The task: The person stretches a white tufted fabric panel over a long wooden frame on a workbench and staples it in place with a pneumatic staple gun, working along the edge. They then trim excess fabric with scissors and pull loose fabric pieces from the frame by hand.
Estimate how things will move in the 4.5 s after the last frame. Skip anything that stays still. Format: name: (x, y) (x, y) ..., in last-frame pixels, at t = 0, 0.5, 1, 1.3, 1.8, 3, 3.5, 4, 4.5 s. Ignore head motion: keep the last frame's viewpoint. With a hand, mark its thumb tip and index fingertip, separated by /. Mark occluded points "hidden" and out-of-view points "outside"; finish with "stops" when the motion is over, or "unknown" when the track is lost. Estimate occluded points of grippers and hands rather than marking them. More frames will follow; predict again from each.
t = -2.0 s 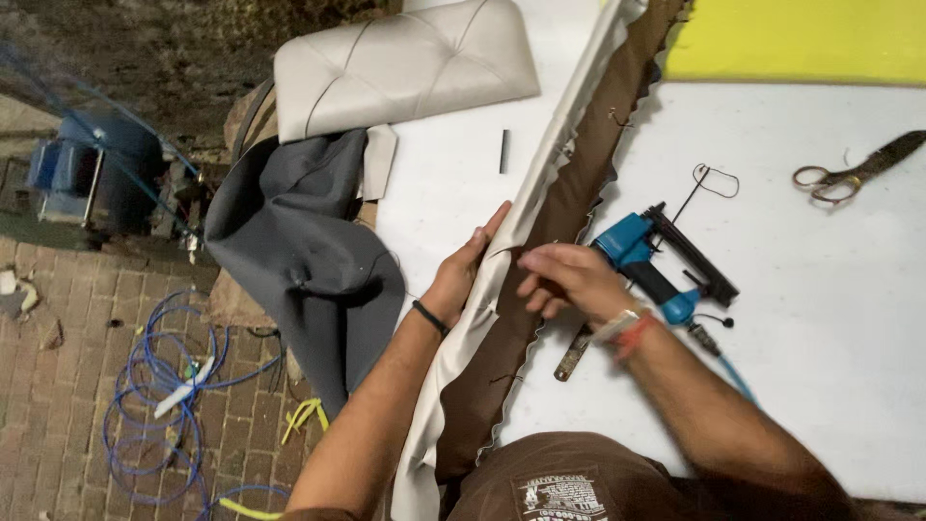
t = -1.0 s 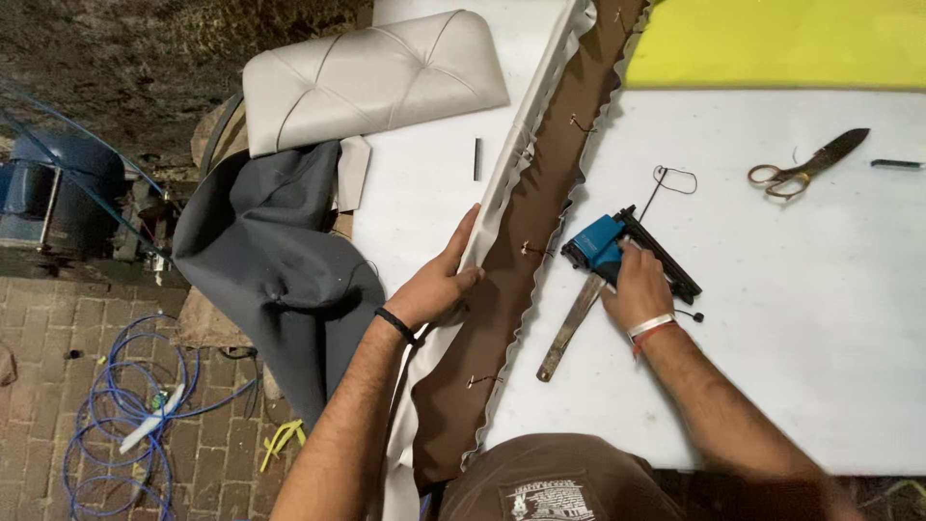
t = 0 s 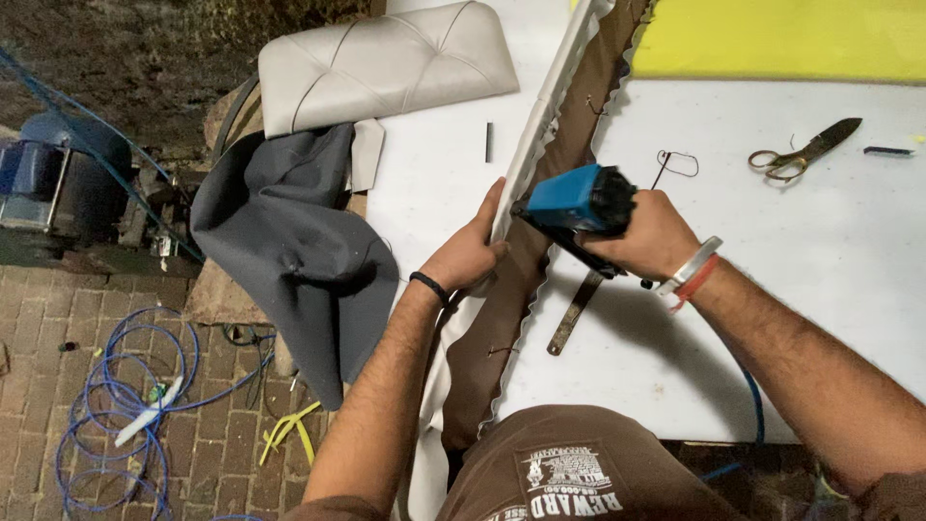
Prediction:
long upholstered wooden panel: (532, 203) (537, 198) (542, 196) (524, 228) (511, 226) (512, 233) (500, 242) (496, 255) (486, 270)
blue pneumatic staple gun: (579, 210) (566, 242) (563, 265) (536, 330) (519, 324) (508, 323) (494, 346) (482, 391) (469, 405)
left hand: (500, 251)/(496, 180) (508, 269)/(496, 180) (501, 314)/(483, 216) (444, 287)/(466, 267) (454, 321)/(440, 261) (462, 332)/(445, 256) (425, 368)/(421, 315) (435, 378)/(418, 304) (422, 413)/(404, 329)
right hand: (585, 243)/(595, 228) (568, 276)/(578, 259) (568, 298)/(576, 283) (549, 356)/(564, 345) (535, 361)/(545, 346) (524, 350)/(534, 337) (510, 369)/(521, 360) (501, 400)/(511, 391) (491, 419)/(498, 399)

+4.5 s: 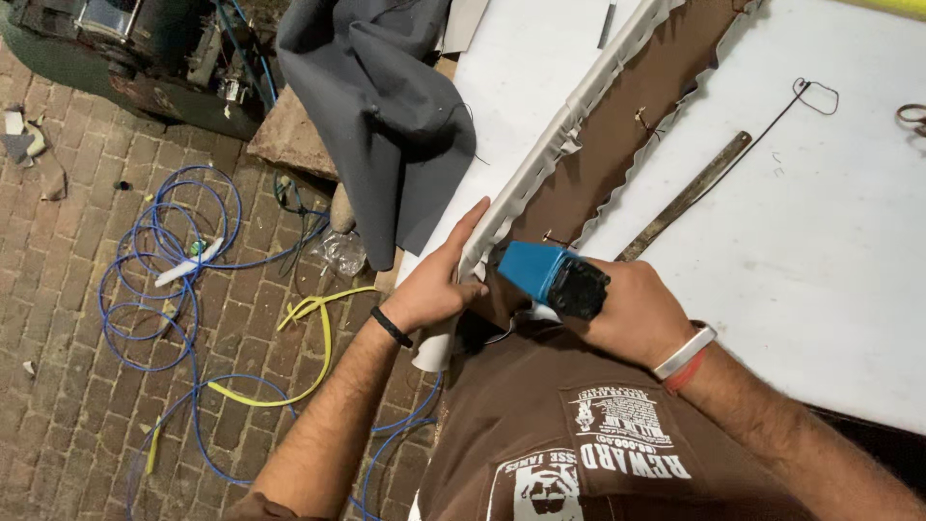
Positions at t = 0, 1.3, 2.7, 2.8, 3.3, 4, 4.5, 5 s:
long upholstered wooden panel: (593, 152) (688, 111) (673, 140) (675, 145) (656, 170) (625, 148) stops
blue pneumatic staple gun: (553, 279) (826, 248) (819, 225) stops
large brass-handled scissors: (913, 119) (913, 119) (765, 172) (663, 243) (608, 323) (595, 303) (593, 311) (588, 312)
left hand: (482, 294)/(485, 200) (494, 333)/(490, 260) (486, 335)/(484, 324) (488, 337)/(489, 324) (504, 338)/(509, 326) (488, 337)/(495, 325) stops
right hand: (559, 310)/(569, 295) (814, 282)/(830, 243) (768, 237)/(766, 247) (712, 281)/(708, 297) (641, 348)/(668, 356) (633, 323)/(667, 327) (623, 330)/(658, 332) (620, 325)/(650, 334)

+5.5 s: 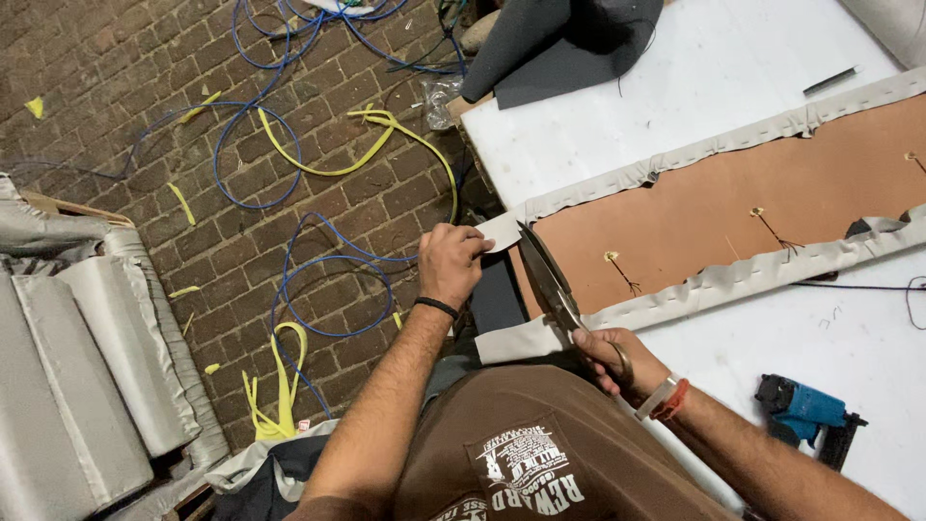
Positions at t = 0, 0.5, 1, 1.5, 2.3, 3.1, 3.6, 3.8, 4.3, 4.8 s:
long upholstered wooden panel: (731, 214) (747, 204) (735, 192) (759, 197) (703, 263) (641, 256) (643, 274) (647, 279) (651, 276) (666, 252)
large brass-handled scissors: (567, 310) (609, 214) (542, 209) (511, 240) (575, 384) (450, 404) (455, 388) (454, 396) (456, 409) (483, 418)
left hand: (479, 251)/(490, 245) (497, 206)/(491, 205) (488, 201)/(485, 203) (485, 203)/(483, 200) (506, 333)/(506, 321) (520, 347)/(505, 343) (506, 361)/(492, 349) (507, 366)/(493, 354) (506, 363)/(492, 351) (514, 343)/(500, 337)
right hand: (580, 331)/(598, 364) (651, 236)/(667, 207) (574, 240)/(580, 200) (525, 277)/(550, 253) (543, 437)/(546, 437) (415, 433)/(406, 422) (421, 394)/(403, 397) (423, 407)/(403, 408) (428, 420)/(406, 428) (467, 447)/(445, 457)

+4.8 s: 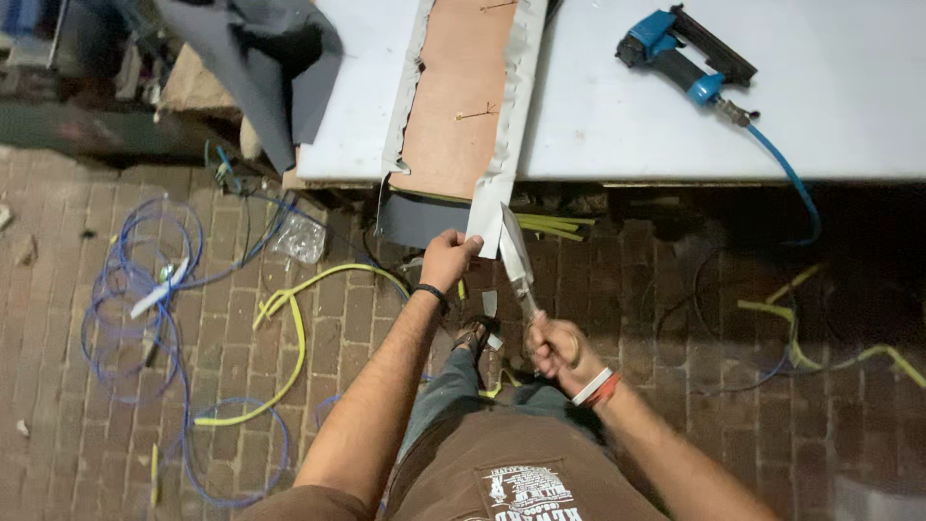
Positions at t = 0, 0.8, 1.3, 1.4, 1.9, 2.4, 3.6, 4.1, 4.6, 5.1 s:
long upholstered wooden panel: (466, 80) (469, 17) (453, 4) (453, 4) (440, 27) (435, 15) (400, 34) (400, 34) outside (352, 18)
large brass-handled scissors: (524, 287) (504, 200) (527, 176) (564, 193) (491, 221) (441, 217) (363, 221) (397, 101) (461, 33) (401, 31)
small white fabric scrap: (486, 224) (484, 245) (309, 354) (298, 352) (318, 301) stops
narrow grey fabric strip: hidden hidden hidden hidden hidden (422, 249) (414, 292) (367, 390) (420, 357) (420, 357)
left hand: (480, 237)/(472, 248) (466, 243)/(463, 252) (412, 268)/(409, 278) (440, 251)/(448, 258) (449, 243)/(457, 247) (455, 255)/(458, 265) (434, 316)/(430, 331) (357, 299)/(358, 302) (436, 211)/(443, 241) (408, 258)/(401, 264)
right hand: (541, 312)/(544, 343) (546, 207)/(556, 242) (577, 199)/(586, 210) (602, 203)/(598, 209) (526, 246)/(553, 243) (471, 244)/(487, 242) (383, 239)/(411, 245) (426, 130)/(438, 139) (497, 69)/(511, 73) (420, 172)/(409, 151)

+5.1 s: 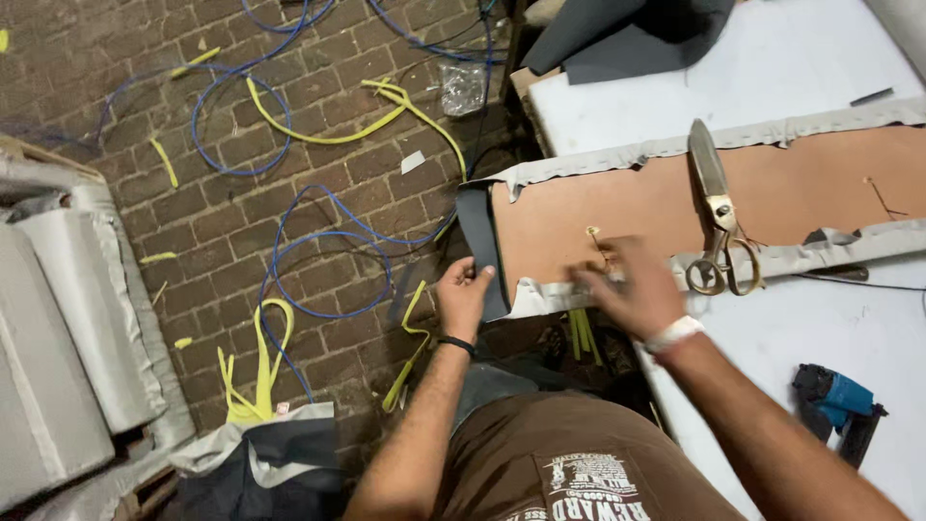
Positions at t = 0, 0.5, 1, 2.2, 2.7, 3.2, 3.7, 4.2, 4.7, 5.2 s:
long upholstered wooden panel: (731, 203) (656, 208) (747, 193) (806, 221) (767, 216) (768, 209) (753, 212) stops
blue pneumatic staple gun: (839, 408) (839, 408) (839, 408) (586, 234) (630, 191) (651, 199) stops
left hand: (490, 266)/(482, 260) (496, 237)/(518, 231) (501, 254)/(505, 237) (554, 250)/(534, 210) (565, 257)/(531, 203) (527, 313)/(529, 291) (525, 304)/(524, 302) (522, 296)/(523, 296) (535, 297)/(523, 266) (540, 303)/(520, 273)
right hand: (582, 273)/(599, 247) (499, 248)/(510, 255) (513, 250)/(518, 258) (596, 272)/(609, 263) (625, 232)/(646, 196) (562, 292)/(531, 267) (516, 275)/(500, 275) (516, 284)/(502, 283) (546, 299)/(539, 288) (532, 274)/(545, 289)

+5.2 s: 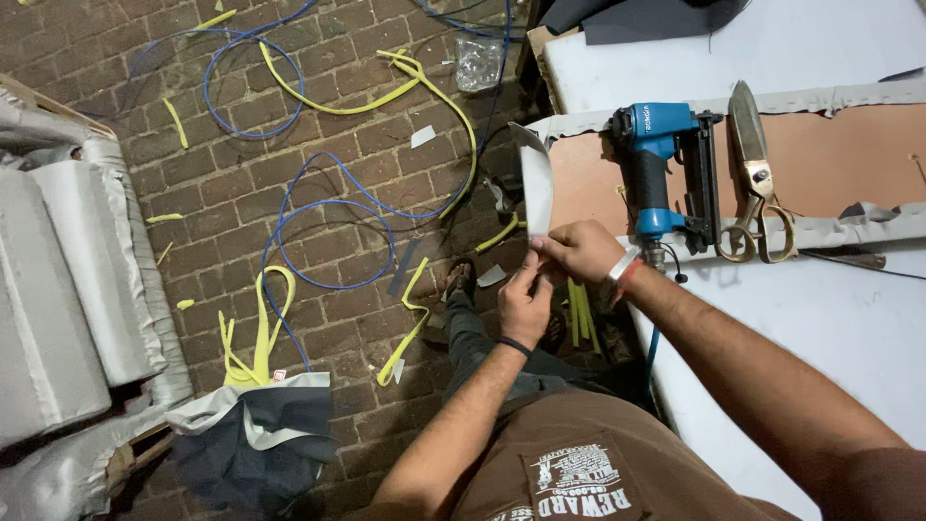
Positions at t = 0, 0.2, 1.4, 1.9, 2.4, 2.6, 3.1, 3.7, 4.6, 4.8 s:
long upholstered wooden panel: (774, 171) (773, 173) (797, 174) (791, 175) (780, 175) (781, 180) (778, 184) (795, 180) (778, 199) (779, 181)
blue pneumatic staple gun: (664, 166) (664, 166) (615, 185) (576, 209) (563, 231) (567, 229) (600, 216) (664, 187) (665, 243) (665, 243)
left hand: (542, 276)/(523, 243) (518, 249)/(563, 246) (569, 254)/(537, 215) (573, 250)/(552, 217) (563, 258)/(556, 238) (548, 261)/(552, 259) (547, 265)/(552, 260) (496, 215)/(518, 217) (536, 200)/(567, 212) (530, 201)/(552, 214)
right hand: (535, 243)/(548, 261) (543, 249)/(552, 264) (627, 220)/(643, 211) (598, 244)/(613, 228) (594, 252)/(605, 242) (595, 256)/(609, 245) (600, 250)/(611, 225) (623, 223)/(649, 174) (526, 195)/(533, 226) (529, 189)/(533, 212)

